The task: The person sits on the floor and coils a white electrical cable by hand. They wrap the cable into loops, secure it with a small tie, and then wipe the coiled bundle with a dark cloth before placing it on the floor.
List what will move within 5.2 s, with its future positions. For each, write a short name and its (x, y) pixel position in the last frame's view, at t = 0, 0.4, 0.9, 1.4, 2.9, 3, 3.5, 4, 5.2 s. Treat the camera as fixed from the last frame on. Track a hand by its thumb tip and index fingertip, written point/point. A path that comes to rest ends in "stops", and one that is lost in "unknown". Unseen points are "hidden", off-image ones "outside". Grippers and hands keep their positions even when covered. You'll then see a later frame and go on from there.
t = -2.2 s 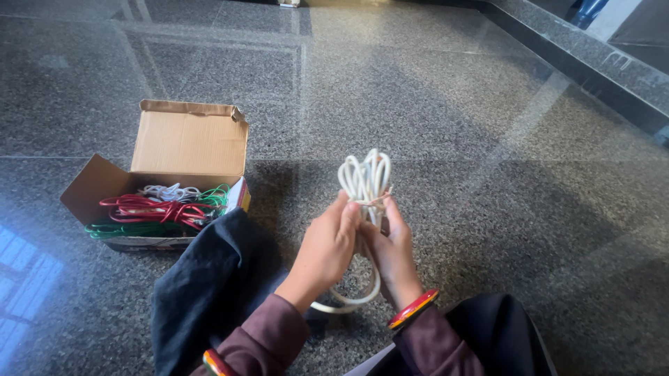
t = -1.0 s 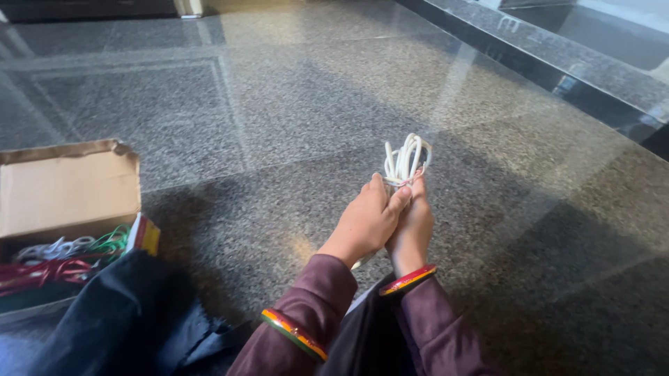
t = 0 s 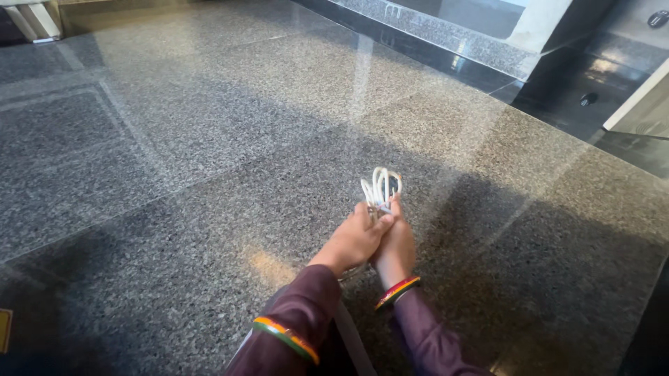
coiled white cable: (380, 198) (390, 206) (395, 203) (386, 206) outside stops
dark blue cloth: outside outside outside outside outside outside outside outside (124, 358)
open cardboard box: (4, 330) (4, 330) (4, 330) (4, 330) (4, 330) (4, 330) (4, 330) (4, 330) outside
left hand: (388, 216)/(370, 206) (388, 217)/(378, 216) (391, 212)/(392, 222) (391, 223)/(380, 229) (135, 271)/(129, 251) (117, 279)/(108, 257) (22, 307)/(8, 289) outside outside
right hand: (377, 208)/(387, 198) (385, 220)/(403, 202) (379, 220)/(406, 204) (362, 227)/(392, 195) (130, 297)/(134, 260) (115, 298)/(126, 255) (18, 334)/outside outside (81, 295)/(71, 276)

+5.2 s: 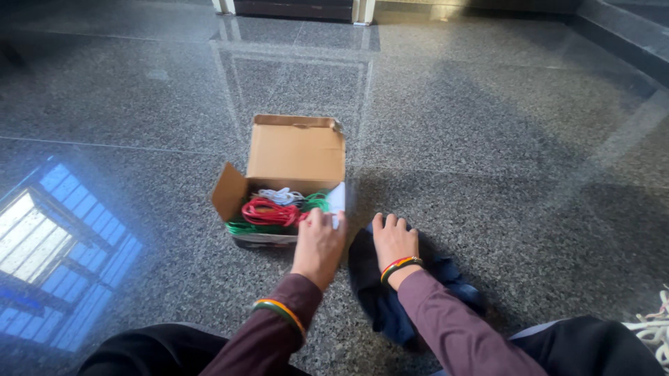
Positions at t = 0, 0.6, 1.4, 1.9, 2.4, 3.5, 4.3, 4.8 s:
dark blue cloth: (392, 292) (419, 288) (450, 250) stops
open cardboard box: (290, 193) (297, 197) (298, 199) (298, 199) (298, 199) (292, 193) (276, 192) (291, 198)
red cable bundle: (274, 213) (284, 218) (266, 219) (265, 217) (291, 209) (314, 207) (341, 232) (357, 227)
left hand: (330, 241)/(336, 212) (351, 243)/(356, 215) (305, 238)/(305, 216) (298, 238)/(299, 222) (309, 241)/(308, 226) (299, 237)/(301, 237) (276, 232)/(276, 202) (358, 244)/(326, 209)
right hand: (385, 232)/(382, 215) (391, 231)/(384, 215) (317, 219)/(315, 209) (305, 229)/(302, 212) (317, 219)/(310, 198) (340, 214)/(332, 191) (354, 244)/(351, 216) (366, 242)/(361, 212)

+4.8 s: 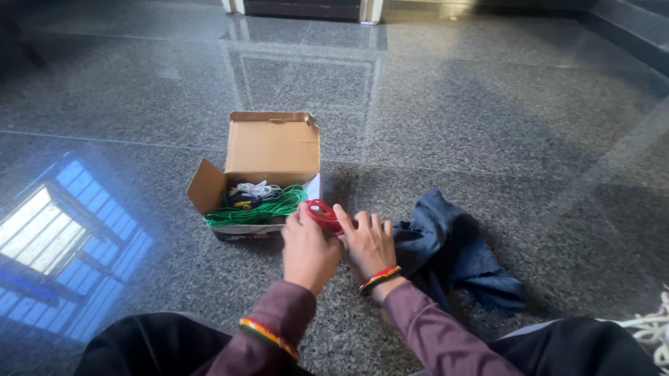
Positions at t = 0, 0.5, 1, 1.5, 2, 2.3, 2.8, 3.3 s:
dark blue cloth: (454, 251) (454, 251) (454, 251) (453, 250) (540, 210) (523, 241) (500, 247) (500, 247)
red cable bundle: (326, 218) (353, 246) (377, 260) (392, 273) (395, 269) (390, 273) (381, 263) (375, 258)
left hand: (331, 236)/(299, 202) (364, 246)/(342, 242) (387, 265)/(364, 249) (392, 272)/(365, 254) (372, 255)/(361, 251) (366, 258)/(362, 250) (360, 245)/(354, 245) (373, 254)/(369, 250)
right hand: (341, 234)/(335, 204) (368, 263)/(369, 236) (393, 281)/(391, 257) (439, 267)/(442, 241) (557, 228)/(574, 211) (464, 243)/(473, 216) (397, 283)/(396, 266) (398, 280)/(394, 273)

